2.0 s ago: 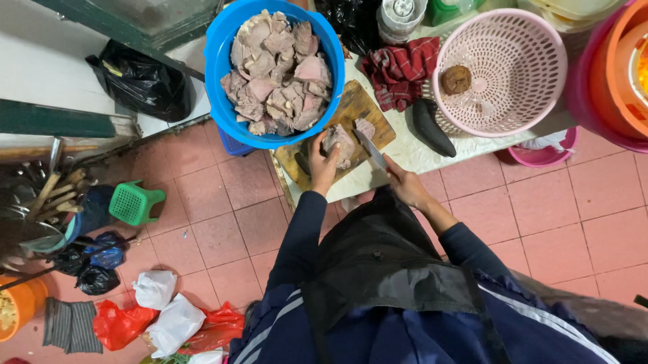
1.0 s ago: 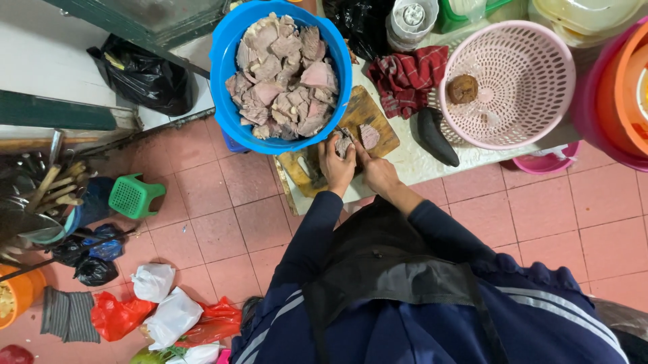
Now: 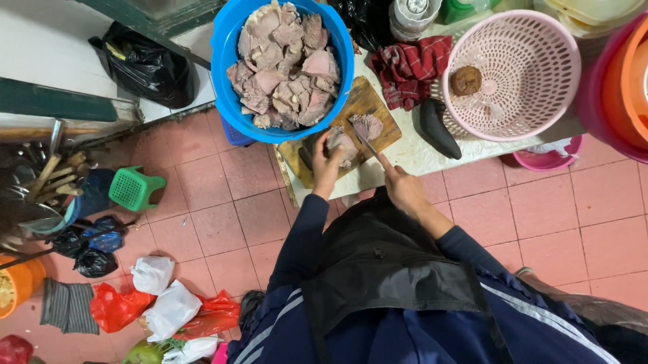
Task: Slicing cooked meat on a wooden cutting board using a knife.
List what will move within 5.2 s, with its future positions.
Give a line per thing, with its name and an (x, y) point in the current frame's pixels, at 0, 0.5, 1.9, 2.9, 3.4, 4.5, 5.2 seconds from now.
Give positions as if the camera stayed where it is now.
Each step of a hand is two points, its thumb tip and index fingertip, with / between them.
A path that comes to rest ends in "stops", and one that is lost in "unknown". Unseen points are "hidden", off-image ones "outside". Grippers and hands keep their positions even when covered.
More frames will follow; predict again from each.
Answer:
left hand: (348, 147)/(334, 131) (351, 145)/(339, 132) (336, 144)/(323, 131) (349, 160)/(336, 147) (347, 159)/(348, 152) (322, 151)/(321, 146) (329, 159)/(325, 141)
right hand: (385, 175)/(379, 154) (382, 190)/(373, 165) (385, 186)/(379, 164) (392, 172)/(388, 149) stops

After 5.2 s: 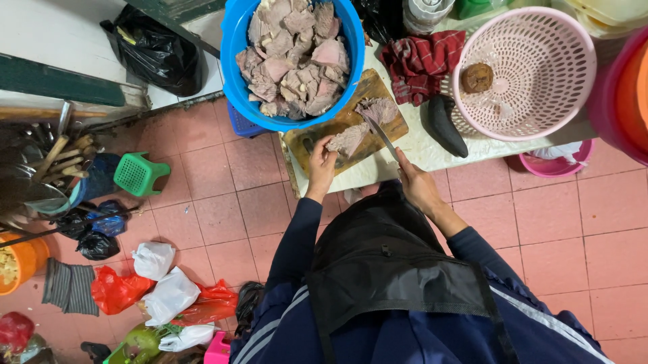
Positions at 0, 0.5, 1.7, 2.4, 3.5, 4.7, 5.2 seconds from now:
kitchen knife: (384, 138) (384, 140) (355, 130) (380, 149) (354, 135) (369, 142) (373, 144)
left hand: (337, 154)/(334, 136) (343, 145)/(344, 131) (354, 135)/(347, 132) (354, 135)/(347, 131) (351, 136)/(346, 136) (352, 160)/(338, 138) (350, 160)/(325, 138)
right hand: (400, 173)/(397, 149) (398, 174)/(395, 150) (374, 164)/(363, 139) (394, 175)/(386, 151) (377, 169)/(364, 144) (392, 167)/(382, 148) (392, 168)/(382, 149)

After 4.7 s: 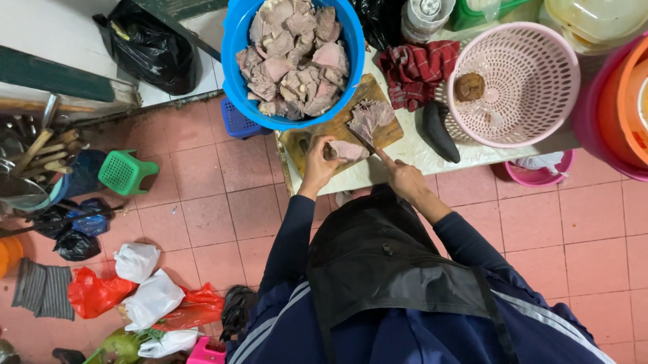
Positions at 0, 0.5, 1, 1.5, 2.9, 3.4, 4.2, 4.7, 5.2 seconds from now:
kitchen knife: (366, 144) (369, 145) (364, 141) (371, 149) (375, 142) (377, 142) (379, 142) (375, 142) (361, 144)
chunk of cooked meat: (346, 151) (340, 146) (334, 148) (343, 145) (334, 145) (340, 144) (338, 143) (340, 146) (342, 140)
left hand: (349, 161)/(336, 138) (348, 159)/(324, 137) (322, 143)/(321, 139) (352, 165)/(331, 138) (342, 157)/(323, 131) (341, 157)/(321, 137) (337, 163)/(334, 164) (342, 154)/(335, 131) (346, 137)/(342, 132)

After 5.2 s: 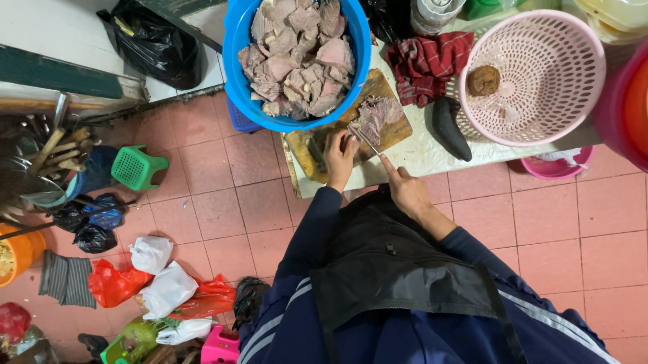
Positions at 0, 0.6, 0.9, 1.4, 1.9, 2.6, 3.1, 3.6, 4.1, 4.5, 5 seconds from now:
kitchen knife: (369, 144) (357, 137) (353, 131) (357, 136) (380, 156) (385, 148) (417, 139) (422, 135) (415, 136) (410, 141) (408, 143)
chunk of cooked meat: (348, 140) (344, 142) (345, 142) (346, 142) (348, 145) (353, 150) (355, 156) (358, 161) (360, 166) (356, 155) (352, 144)
pile of cooked meat slices: (378, 116) (378, 116) (378, 116) (378, 116) (378, 116) (378, 116) (378, 118) (375, 117) (368, 100) hidden hidden
left hand: (353, 136)/(349, 131) (353, 135)/(349, 132) (352, 134)/(349, 132) (353, 135)/(349, 133) (337, 136)/(337, 129) (353, 163)/(331, 137) (359, 147)/(364, 110) (377, 125)/(391, 123) (375, 101)/(382, 99) (381, 140)/(377, 129) (356, 103)/(357, 82)
right hand: (389, 177)/(381, 156) (385, 174)/(373, 151) (370, 157)/(358, 135) (372, 164)/(363, 140) (398, 181)/(392, 162) (408, 178)/(401, 157) (430, 173)/(430, 149) (435, 173)/(435, 148) (429, 169)/(427, 146) (422, 174)/(421, 150) (422, 174)/(420, 151)

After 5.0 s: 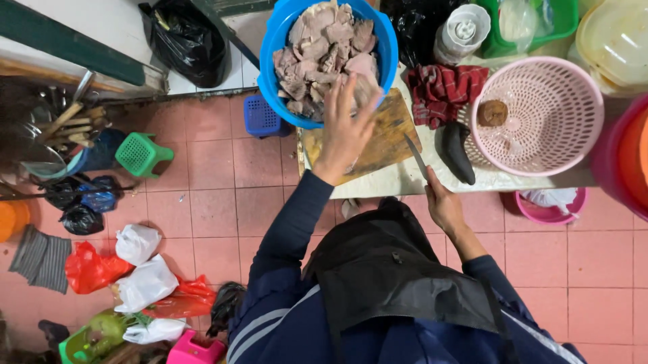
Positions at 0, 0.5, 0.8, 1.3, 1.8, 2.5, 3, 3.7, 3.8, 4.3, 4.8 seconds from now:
kitchen knife: (417, 158) (408, 155) (412, 155) (410, 154) (409, 154) (383, 157) (375, 151) (372, 146) (366, 137) (391, 164) (383, 154)
left hand: (377, 110)/(383, 89) (358, 160)/(351, 138) (370, 162)/(365, 140) (371, 158)/(367, 146) (372, 160)/(367, 144) (370, 147)/(364, 138) (369, 151)/(364, 144) (372, 152)/(366, 143) stops
right hand: (427, 189)/(427, 167) (417, 189)/(417, 167) (420, 188)/(421, 166) (419, 189)/(420, 166) (417, 189)/(418, 167) (405, 193)/(395, 168) (395, 178)/(383, 156) (394, 180)/(383, 159) (388, 171)/(379, 150) (408, 192)/(405, 171) (403, 184)/(394, 163)

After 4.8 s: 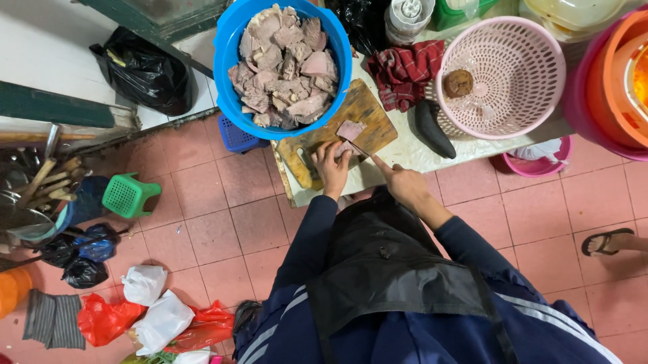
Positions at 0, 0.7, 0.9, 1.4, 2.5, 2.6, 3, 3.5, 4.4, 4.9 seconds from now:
kitchen knife: (360, 150) (360, 158) (357, 156) (338, 140) (366, 150) (371, 142) (365, 146) (358, 144) (335, 135) (338, 140)
chunk of cooked meat: (342, 149) (342, 147) (342, 147) (337, 152) (347, 153) (346, 152) (339, 142) (333, 136) (330, 144) (331, 142)
thin meat slice: (350, 130) (357, 115) stops
left hand: (353, 152)/(343, 143) (346, 148)/(338, 144) (344, 149)/(337, 147) (346, 151)/(339, 146) (349, 160)/(345, 145) (348, 160)/(343, 144) (336, 137)/(327, 133) (339, 143)/(326, 129) (338, 144)/(329, 137) (339, 144)/(328, 137)
right hand: (387, 175)/(374, 156) (390, 184)/(375, 164) (391, 183)/(374, 163) (363, 162)/(348, 144) (392, 174)/(380, 155) (393, 167)/(383, 147) (391, 174)/(380, 155) (383, 172)/(372, 153) (357, 157)/(343, 140) (361, 166)/(347, 144)

